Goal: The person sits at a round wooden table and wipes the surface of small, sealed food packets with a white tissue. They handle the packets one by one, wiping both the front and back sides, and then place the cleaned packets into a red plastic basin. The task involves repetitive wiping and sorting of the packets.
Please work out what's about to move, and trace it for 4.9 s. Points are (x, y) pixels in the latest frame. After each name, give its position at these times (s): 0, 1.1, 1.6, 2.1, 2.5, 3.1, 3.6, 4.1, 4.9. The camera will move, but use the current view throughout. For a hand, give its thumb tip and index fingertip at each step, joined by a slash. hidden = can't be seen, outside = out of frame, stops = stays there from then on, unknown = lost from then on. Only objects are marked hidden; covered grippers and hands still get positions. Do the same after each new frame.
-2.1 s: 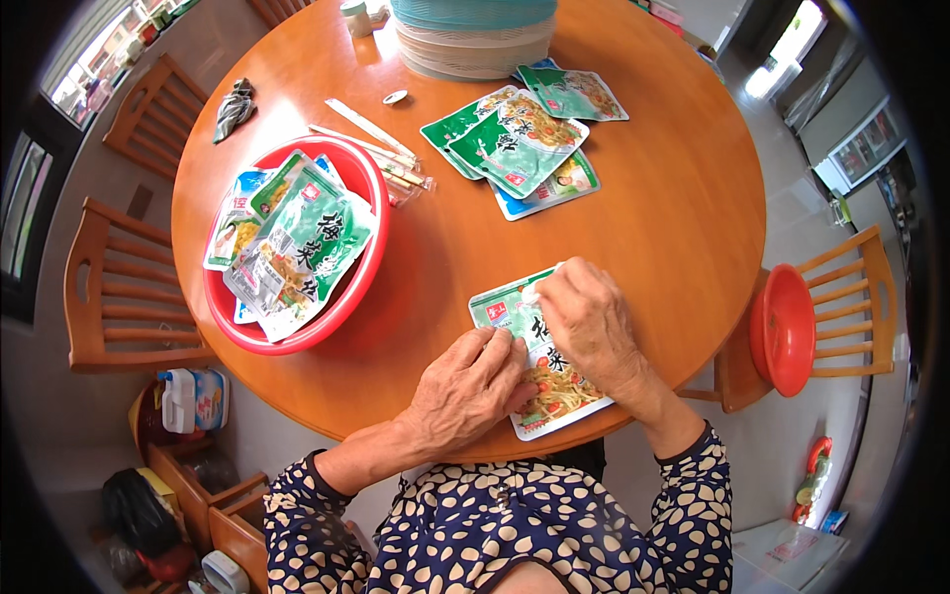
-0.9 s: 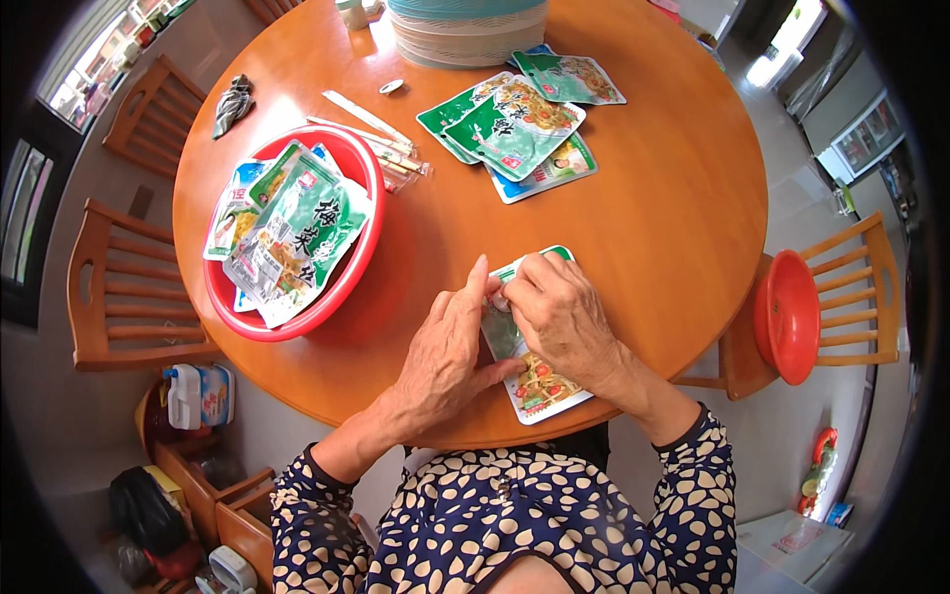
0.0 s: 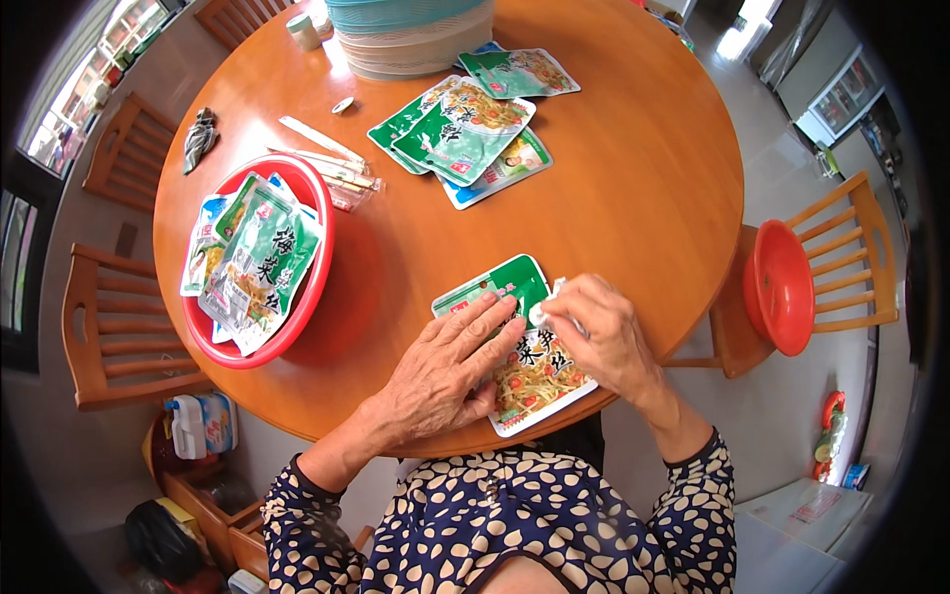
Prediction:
crumpled white tissue: (540, 312) (492, 286) (532, 328) (501, 294) (529, 362) (530, 329) (504, 289) (542, 364) (564, 339)
green and white food packet: (514, 346) (509, 346) (500, 342) (499, 345) (504, 348) (493, 335) (497, 340) (498, 337) (498, 331)
left hand: (478, 381)/(521, 321) (494, 390)/(512, 325) (503, 393)/(502, 321) (506, 398)/(501, 329) (513, 402)/(508, 333) (511, 398)/(507, 319) (512, 401)/(507, 339) (512, 399)/(508, 340) (496, 381)/(502, 336)
right hand: (553, 319)/(550, 312) (507, 290)/(514, 290) (544, 346)/(539, 335) (514, 299)/(515, 290) (542, 379)/(538, 356) (544, 341)/(539, 329) (519, 294)/(512, 282) (555, 374)/(548, 363) (574, 355)/(569, 343)

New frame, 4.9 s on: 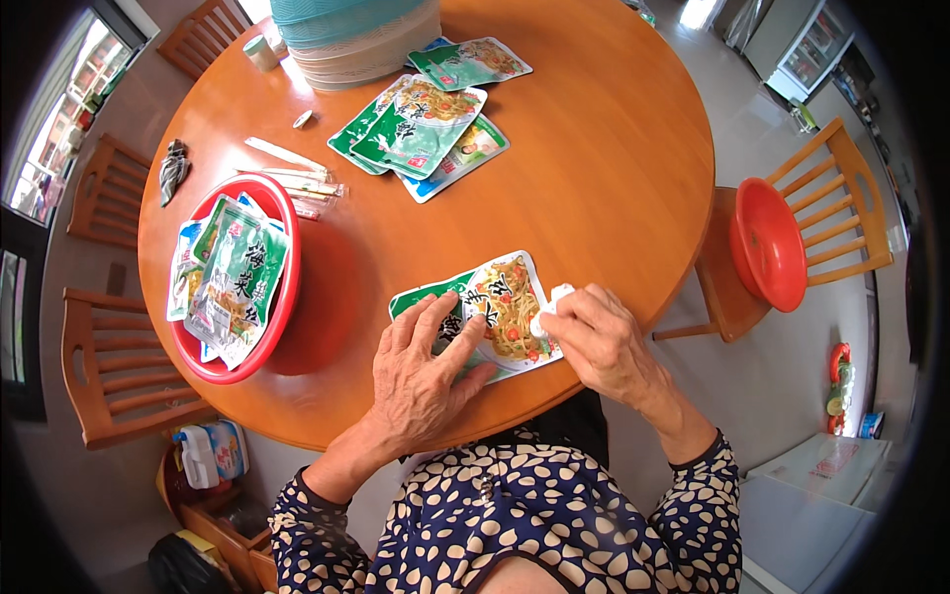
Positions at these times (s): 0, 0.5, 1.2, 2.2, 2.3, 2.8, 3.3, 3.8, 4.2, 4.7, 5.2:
crumpled white tissue: (543, 319) (528, 302) (504, 335) (507, 355) (523, 334) (490, 344) (482, 352) (505, 265) (448, 350) (448, 274) (450, 355)
left hand: (481, 369)/(480, 323) (483, 372)/(483, 324) (485, 372)/(485, 323) (475, 383)/(441, 289) (469, 377)/(447, 293) (470, 376)/(449, 295) (476, 377)/(451, 290) (483, 388)/(452, 292) (481, 385)/(434, 281) (490, 390)/(431, 271) (482, 387)/(431, 274)
right hand: (557, 334)/(548, 322) (544, 305)/(539, 293) (522, 339)/(515, 330) (520, 365)/(513, 360) (531, 348)/(527, 341) (506, 352)/(504, 341) (500, 360)/(494, 345) (519, 264)/(517, 255) (466, 348)/(461, 335) (449, 310)/(448, 301) (466, 370)/(459, 353)

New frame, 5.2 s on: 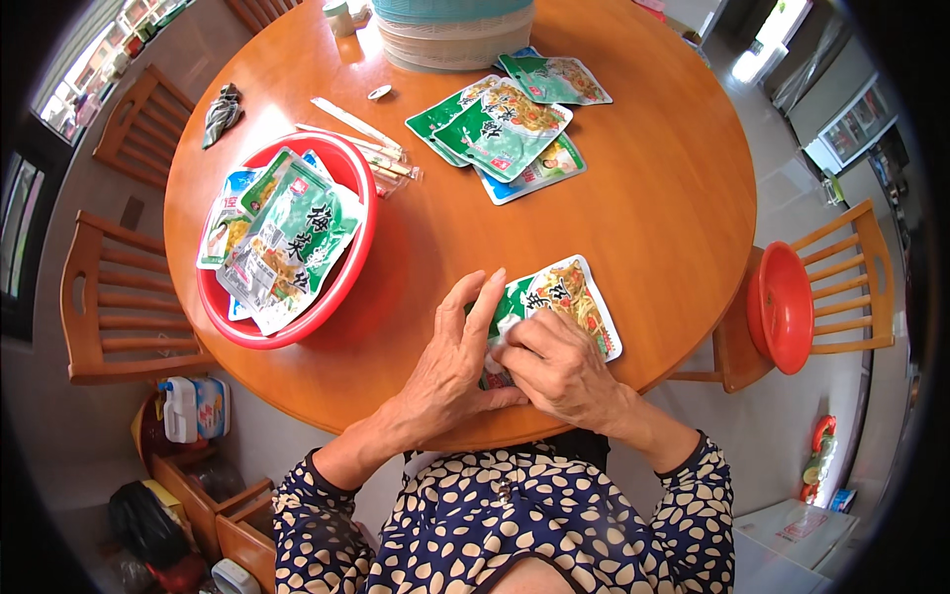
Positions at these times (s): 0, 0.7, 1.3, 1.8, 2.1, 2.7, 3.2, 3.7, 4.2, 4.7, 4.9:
crumpled white tissue: (496, 358) (534, 335) (522, 314) (537, 270) (520, 347) (465, 314) (467, 306) (498, 306) (513, 364) (490, 384) (498, 384)
green and white food packet: (540, 319) (531, 321) (522, 320) (530, 327) (524, 335) (526, 332) (537, 344) (533, 342) stops
left hand: (518, 394)/(500, 275) (518, 398)/(505, 286) (519, 404)/(537, 359) (527, 419)/(532, 367) (512, 420)/(506, 386) (515, 418)/(506, 389) (518, 421)/(518, 393) (513, 422)/(515, 393) (480, 377)/(487, 356) (462, 381)/(485, 340) (465, 381)/(486, 343)
right hand: (508, 375)/(506, 357) (552, 348)/(543, 334) (546, 314)/(538, 304) (549, 275)/(544, 265) (538, 347)/(531, 337) (481, 327)/(474, 320) (484, 303)/(483, 298) (514, 305)/(512, 301) (532, 383)/(522, 370) (515, 397)/(508, 388) (516, 388)/(508, 377)

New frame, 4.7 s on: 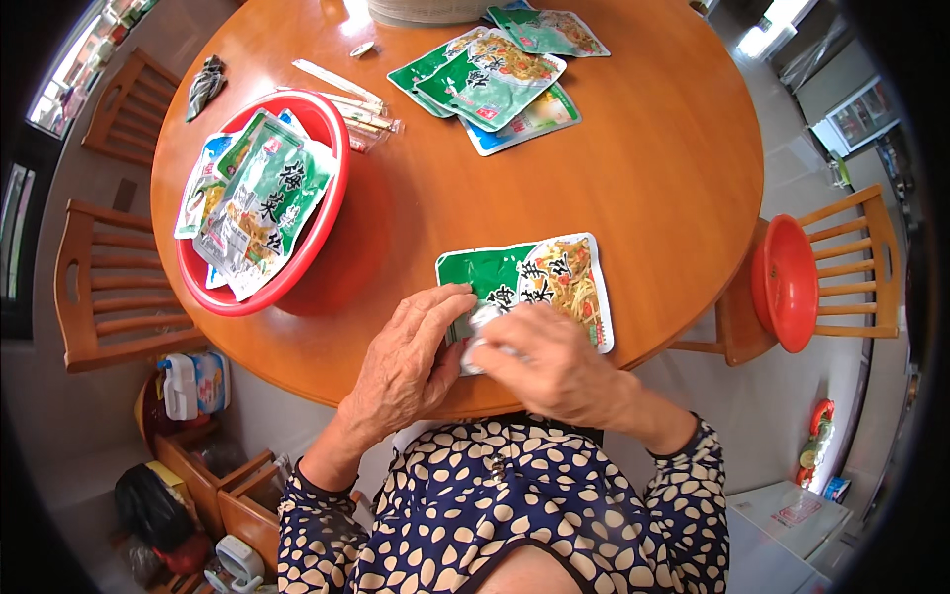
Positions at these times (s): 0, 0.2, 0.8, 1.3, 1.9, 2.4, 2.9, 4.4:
crumpled white tissue: (475, 350) (484, 350) (533, 248) (498, 252) (541, 206) (568, 200) (525, 222) (522, 324)
green and white food packet: (524, 301) (520, 298) (515, 281) (525, 283) (525, 278) (529, 285) (512, 280) (504, 256)
left hand: (447, 347)/(469, 302) (450, 347)/(471, 305) (495, 298)/(500, 249) (502, 302)/(470, 250) (503, 302)/(470, 248) (504, 304)/(478, 237) (510, 296)/(470, 239) (495, 248)/(481, 226)
right hand: (502, 364)/(494, 354) (503, 354)/(495, 343) (550, 250)/(545, 241) (521, 246)/(511, 238) (554, 218)/(546, 208) (583, 202)/(577, 191) (540, 233)/(534, 218) (541, 332)/(530, 327)

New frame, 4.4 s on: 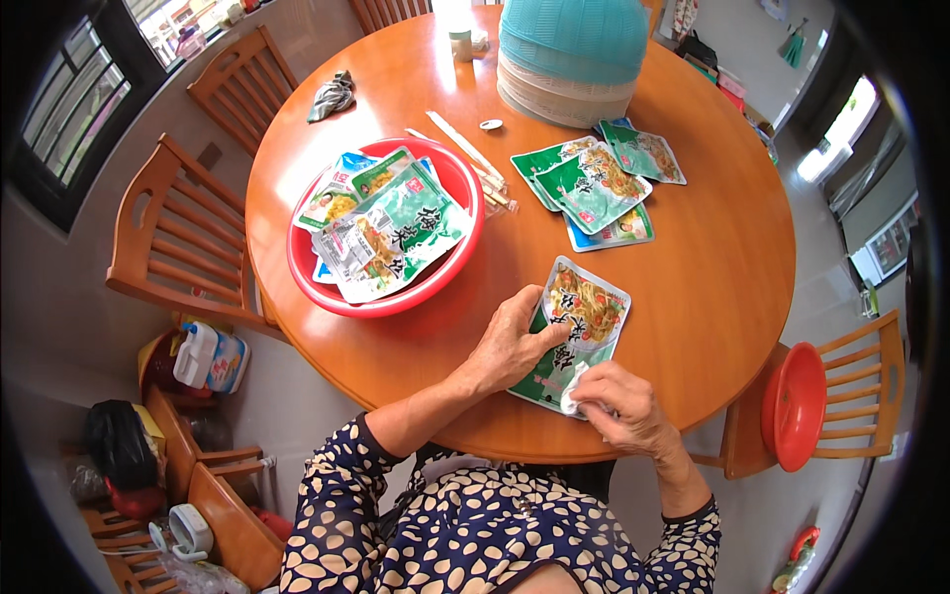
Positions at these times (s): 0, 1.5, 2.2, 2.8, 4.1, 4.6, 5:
crumpled white tissue: (573, 394) (598, 378) (608, 370) (587, 367) (583, 281) (575, 309) (525, 340)
green and white food packet: (570, 336) (389, 220) stops
green and white food packet: (592, 186) (592, 187) (591, 238) (577, 336) (566, 343) stops
left hand: (568, 327)/(560, 306) (565, 257)/(584, 222) (569, 303)/(579, 284) (539, 415)/(572, 387) (540, 408)/(572, 375) (543, 413)/(571, 378) (543, 421)/(571, 384)
right hand: (585, 404)/(580, 396) (602, 393)/(601, 380) (615, 380)/(614, 368) (597, 372)/(598, 361) (596, 292)/(592, 283) (590, 321)/(586, 311) (538, 340)/(539, 337)

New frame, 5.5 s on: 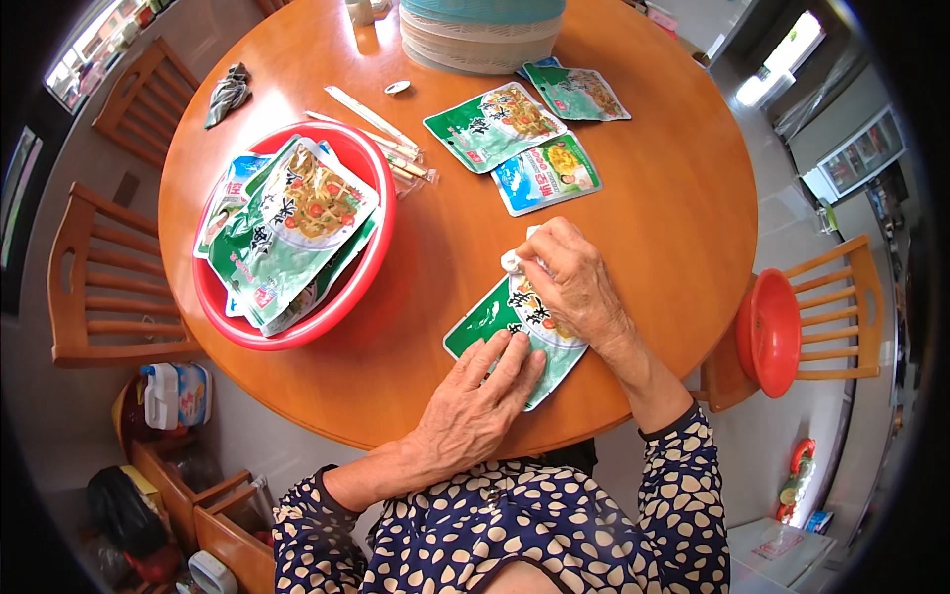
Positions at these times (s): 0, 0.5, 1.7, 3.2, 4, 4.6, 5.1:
crumpled white tissue: (514, 260) (546, 323) (558, 328) (558, 312) (531, 272) (523, 284) (551, 354)
green and white food packet: (522, 322) (522, 326) (525, 323) (527, 342) (530, 350) (536, 362) (539, 364)
left hand: (508, 399)/(537, 358) (510, 404)/(535, 361) (504, 401)/(531, 360) (453, 351)/(474, 316) (537, 427)/(552, 366) (514, 431)/(551, 377) (518, 442)/(549, 385)
right hand: (526, 264)/(530, 259) (563, 326)/(559, 316) (571, 346)/(566, 333) (570, 324)/(569, 312) (549, 281)/(538, 275) (540, 295)/(531, 287) (567, 356)/(560, 352)

